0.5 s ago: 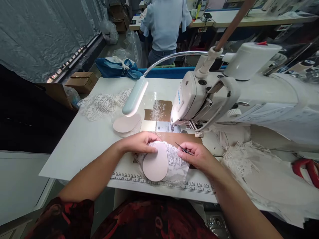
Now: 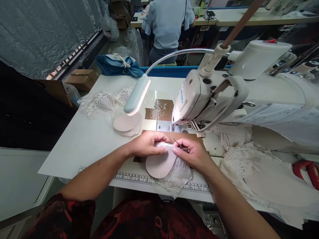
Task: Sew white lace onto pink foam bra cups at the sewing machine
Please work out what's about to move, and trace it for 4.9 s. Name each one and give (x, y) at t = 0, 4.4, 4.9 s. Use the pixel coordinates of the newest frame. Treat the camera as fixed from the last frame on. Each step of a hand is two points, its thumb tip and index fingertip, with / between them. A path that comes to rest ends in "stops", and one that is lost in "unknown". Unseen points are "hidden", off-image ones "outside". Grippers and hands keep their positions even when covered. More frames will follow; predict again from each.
pink foam bra cup with white lace: (164, 165) (180, 167) (181, 169)

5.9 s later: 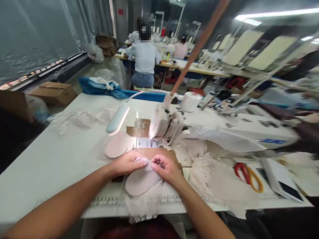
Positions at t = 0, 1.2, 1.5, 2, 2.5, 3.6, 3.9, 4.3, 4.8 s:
pink foam bra cup with white lace: (144, 183) (141, 184) (141, 181) (151, 186) (158, 192) stops
pink foam bra cup with white lace: (118, 145) (118, 145) (118, 145) (122, 148) (131, 165) (133, 180) stops
black thread snips: (159, 163) (156, 165) (154, 171) (150, 182) (150, 158) (147, 160) (148, 158) (148, 160) (149, 157)
left hand: (150, 163)/(148, 169) (150, 166)/(142, 173) (148, 167)/(146, 169) (124, 143)/(124, 136) (133, 153)/(135, 151) (144, 163)/(144, 165) (145, 163)/(140, 167) (144, 163)/(140, 166) (145, 166)/(143, 167)
right hand: (152, 164)/(152, 163) (149, 164)/(148, 164) (156, 156)/(155, 156) (158, 180)/(153, 183) (141, 159)/(143, 161) (144, 161)/(142, 159) (145, 158)/(145, 159) (147, 161)/(147, 160) (144, 157)/(144, 157)

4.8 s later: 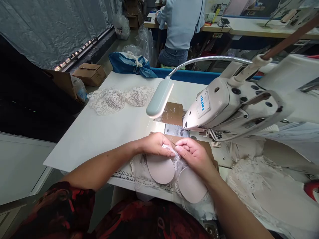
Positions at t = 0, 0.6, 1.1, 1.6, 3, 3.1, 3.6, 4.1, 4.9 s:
pink foam bra cup with white lace: (193, 187) (193, 187) (193, 187) (193, 187) (193, 187) (193, 187) (193, 187) (173, 162) (126, 93)
pink foam bra cup with white lace: (160, 167) (157, 162) (158, 162) (157, 161) (159, 166) (160, 166) (158, 161) (145, 138) (104, 99)
black thread snips: (181, 148) (181, 145) (186, 147) (181, 147) (175, 149) (176, 148) (207, 164) (202, 160) (182, 157)
left hand: (176, 156)/(173, 156) (162, 147)/(163, 145) (172, 150)/(171, 149) (174, 148)/(175, 147) (174, 152)/(171, 154) (175, 152)/(170, 154) (166, 147)/(167, 147) (141, 129)/(137, 130) (144, 134)/(144, 120)
right hand: (175, 147)/(174, 146) (175, 147)/(172, 148) (177, 148)/(174, 143) (179, 149)/(174, 145) (174, 150)/(171, 148) (174, 148)/(172, 148) (196, 164)/(195, 156) (190, 160)/(185, 156) (184, 160)/(177, 149)

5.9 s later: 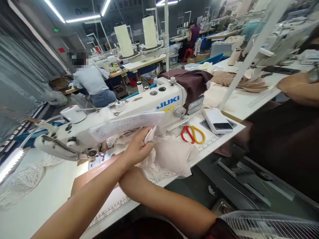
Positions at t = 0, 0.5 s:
black thread snips: (115, 179) (124, 178)
pink foam bra cup with white lace: (149, 138) (66, 219)
left hand: (150, 143)/(157, 129) (62, 194)/(82, 173)
right hand: (120, 178)/(118, 177) (116, 180)/(113, 172)

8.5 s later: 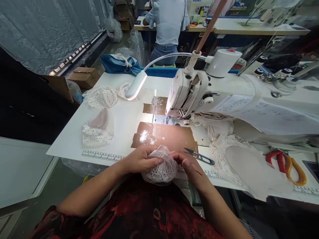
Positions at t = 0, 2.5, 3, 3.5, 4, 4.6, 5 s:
pink foam bra cup with white lace: (160, 166) hidden hidden hidden (177, 165) (163, 169) (160, 169)

